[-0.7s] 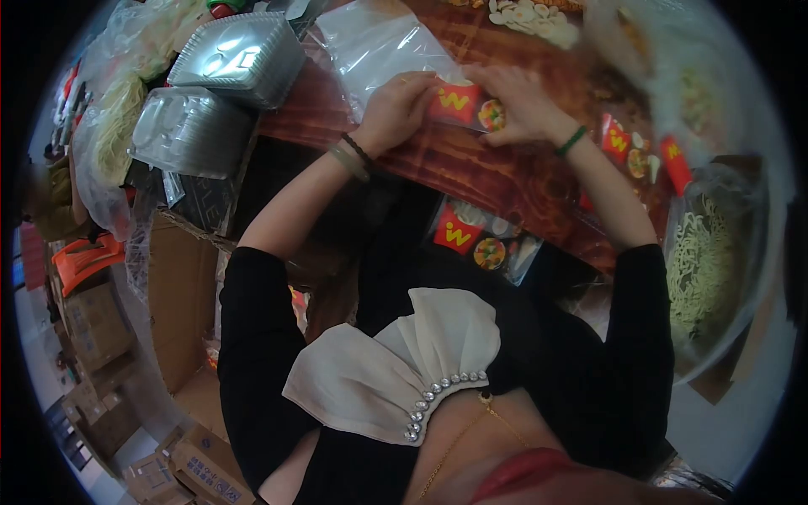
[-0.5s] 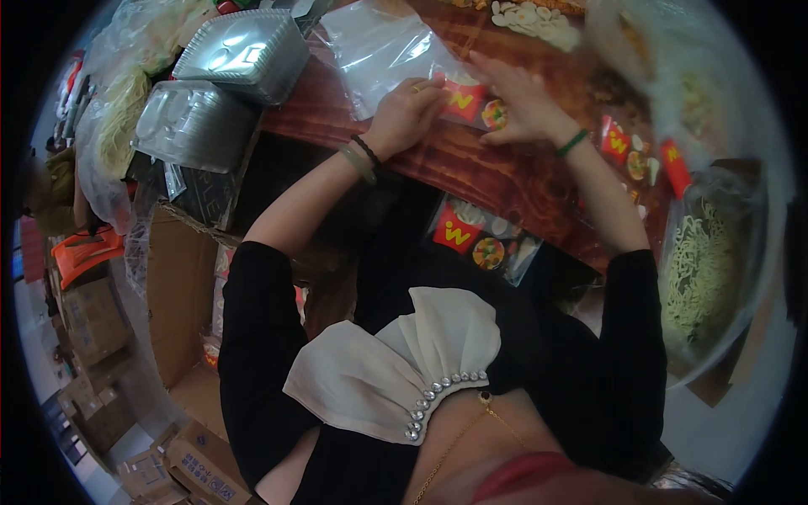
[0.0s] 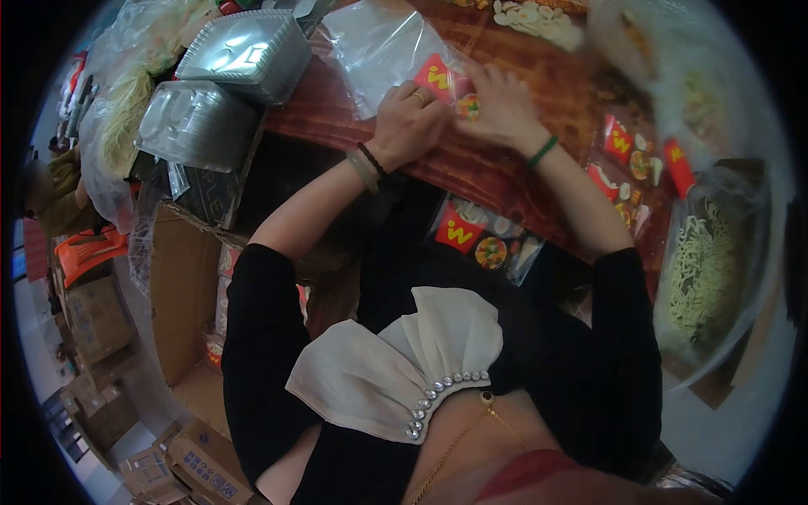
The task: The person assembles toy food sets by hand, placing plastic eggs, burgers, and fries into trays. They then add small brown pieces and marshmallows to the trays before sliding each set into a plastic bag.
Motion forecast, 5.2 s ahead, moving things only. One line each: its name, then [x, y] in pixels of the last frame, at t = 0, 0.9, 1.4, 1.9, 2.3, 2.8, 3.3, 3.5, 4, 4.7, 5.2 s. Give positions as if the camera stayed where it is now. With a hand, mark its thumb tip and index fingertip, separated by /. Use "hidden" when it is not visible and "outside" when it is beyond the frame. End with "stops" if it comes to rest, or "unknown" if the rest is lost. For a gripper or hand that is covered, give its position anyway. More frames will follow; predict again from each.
toy food set tray: [460, 95] [435, 91] [482, 218] [466, 222] [471, 216] [470, 209] [468, 216] [465, 218] [493, 231] [299, 300] [299, 300]
clear plastic bag: [401, 61] [435, 91] [483, 196] [468, 210] [472, 207] [471, 200] [468, 216] [465, 218] [493, 231] [299, 300] [299, 300]
left hand: [444, 112]/[442, 105] [514, 140]/[534, 123] [451, 99]/[487, 108] [461, 138]/[471, 136] [463, 138]/[470, 134] [443, 139]/[451, 132] [427, 177]/[430, 177] [443, 175]/[452, 161] [481, 327]/[511, 314] [412, 189]/[412, 157] [259, 106]/[235, 86]
right hand: [459, 119]/[466, 62] [507, 116]/[506, 90] [558, 153]/[553, 144] [492, 175]/[497, 165] [470, 134]/[468, 123] [611, 102]/[599, 99] [535, 193]/[532, 197] [536, 199]/[531, 207] [549, 223]/[517, 229] [320, 69]/[310, 45] [229, 73]/[249, 56]

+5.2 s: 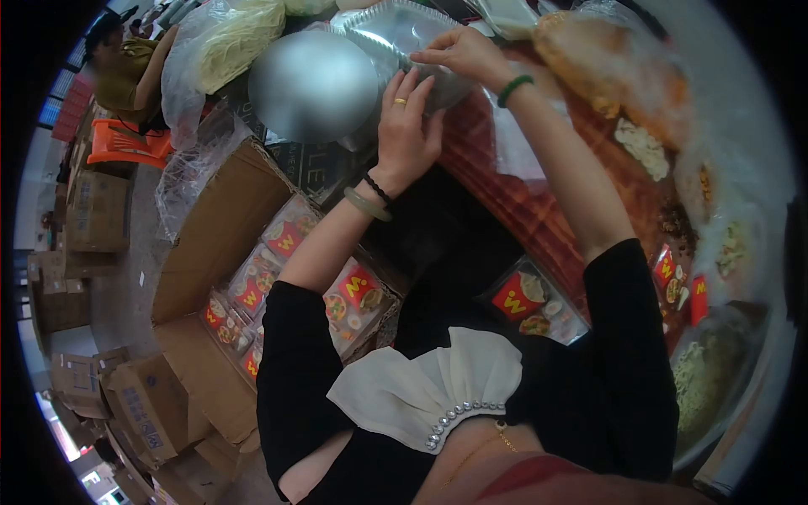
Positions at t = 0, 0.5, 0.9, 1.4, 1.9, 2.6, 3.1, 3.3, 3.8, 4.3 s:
clear plastic tray lid: [401, 35] [398, 29] [444, 42] [681, 312] [653, 317] [617, 256] [615, 254] [615, 253] [617, 254] [614, 267]
toy food set tray: [655, 324] [655, 324] [655, 324] [655, 324] [643, 314] [605, 252] [604, 250] [604, 249] [606, 249] [599, 261]
clear plastic bag: [528, 136] [528, 136] [528, 136] [528, 136] [528, 136] [538, 129] [537, 131] [541, 132] [546, 141] [538, 140]
left hand: [437, 113]/[432, 81] [435, 97]/[421, 60] [446, 73]/[389, 26] [654, 252]/[654, 247] [595, 227]/[603, 200] [557, 159]/[553, 150] [556, 164]/[557, 141] [561, 171]/[565, 154] [590, 191]/[587, 177] [571, 187]/[567, 174]
right hand: [414, 61]/[430, 58] [426, 62]/[430, 61] [507, 26]/[511, 12] [656, 331]/[677, 288] [630, 341]/[657, 303] [591, 278]/[623, 234] [588, 272]/[620, 228] [586, 267]/[617, 223] [587, 266]/[618, 222] [591, 279]/[608, 231]

